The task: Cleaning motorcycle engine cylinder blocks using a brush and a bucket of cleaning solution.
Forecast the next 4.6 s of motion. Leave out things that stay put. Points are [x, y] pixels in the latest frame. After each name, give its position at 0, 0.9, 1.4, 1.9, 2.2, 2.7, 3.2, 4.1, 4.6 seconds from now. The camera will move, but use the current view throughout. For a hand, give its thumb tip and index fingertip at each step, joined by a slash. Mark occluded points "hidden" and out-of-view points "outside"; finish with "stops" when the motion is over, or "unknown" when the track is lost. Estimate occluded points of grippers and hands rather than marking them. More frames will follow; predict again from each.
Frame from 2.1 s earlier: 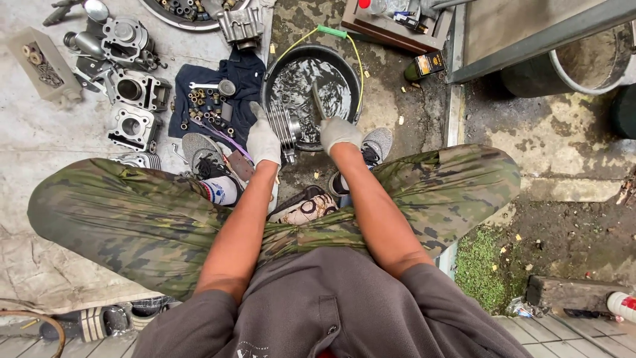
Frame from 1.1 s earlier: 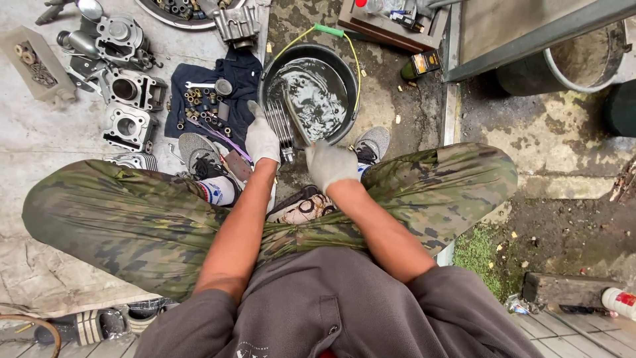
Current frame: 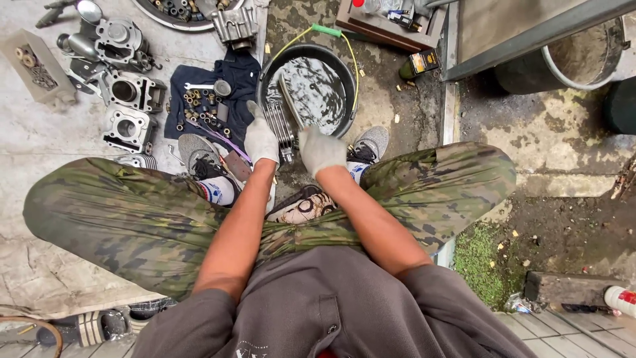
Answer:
long-handled scrub brush: [291, 105] [316, 111] [309, 107] [298, 125] [294, 118] [298, 124] [319, 125] [294, 110] [292, 102]
left hand: [261, 125]/[257, 111] [256, 114]/[261, 118] [253, 108]/[259, 119] [261, 128]/[252, 112] [262, 129]/[264, 122] [263, 129]/[263, 118] [263, 127]/[254, 111] [264, 128]/[252, 109] [263, 127]/[258, 112]
right hand: [306, 134]/[312, 143] [324, 127]/[330, 137] [319, 125]/[331, 137] [311, 148]/[318, 158] [308, 144]/[315, 153] [311, 152]/[315, 161] [323, 134]/[330, 142] [307, 138]/[313, 148] [309, 127]/[312, 141]

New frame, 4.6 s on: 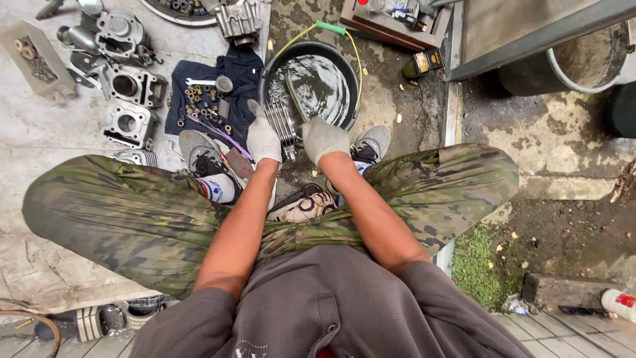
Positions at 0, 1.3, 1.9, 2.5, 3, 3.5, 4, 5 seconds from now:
finned metal cylinder block: [281, 126] [281, 125] [272, 121] [269, 127] [269, 125] [266, 122] [267, 121] [270, 134]
long-handled scrub brush: [295, 100] [317, 114] [301, 114] [292, 120] [293, 119] [306, 119] [309, 109] [294, 125]
left hand: [265, 124]/[261, 110] [262, 118]/[256, 108] [253, 107]/[259, 123] [247, 114]/[260, 129] [256, 106]/[263, 125] [243, 97]/[258, 120] [241, 99]/[263, 128] [237, 119]/[253, 121]
right hand: [311, 126]/[314, 139] [325, 128]/[333, 139] [312, 129]/[319, 142] [302, 137]/[309, 146] [303, 135]/[312, 146] [315, 135]/[322, 144] [319, 129]/[329, 139] [305, 149]/[312, 158]

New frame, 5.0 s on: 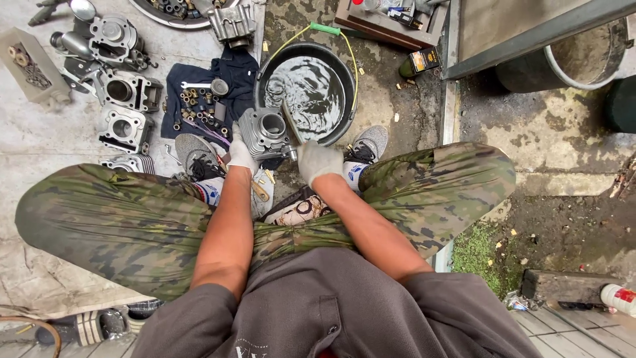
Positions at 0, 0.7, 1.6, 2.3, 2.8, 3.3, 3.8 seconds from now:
long-handled scrub brush: [290, 124] [296, 120] [292, 119] [294, 102] stops
left hand: [233, 119]/[249, 120] [237, 115]/[252, 120] [244, 106]/[242, 127] [237, 116]/[251, 120] [242, 117]/[246, 131] [245, 124]/[240, 141] [249, 119]/[261, 134]
right hand: [302, 148]/[309, 157] [310, 138]/[317, 152] [303, 145]/[308, 154] [307, 129]/[316, 139] stops

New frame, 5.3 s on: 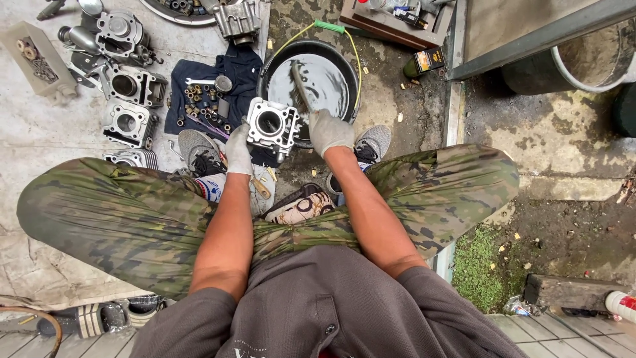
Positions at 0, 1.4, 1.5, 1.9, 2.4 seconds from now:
long-handled scrub brush: [301, 88] [303, 97] [304, 99] [301, 101] [313, 83]
left hand: [248, 121]/[247, 123] [256, 121]/[251, 123] [260, 126]/[253, 126] [257, 120]/[251, 120] [254, 125]/[256, 120]
right hand: [312, 117]/[321, 126] [318, 121]/[324, 128] [318, 122]/[324, 129] [313, 123]/[322, 133] [322, 109]/[326, 124]

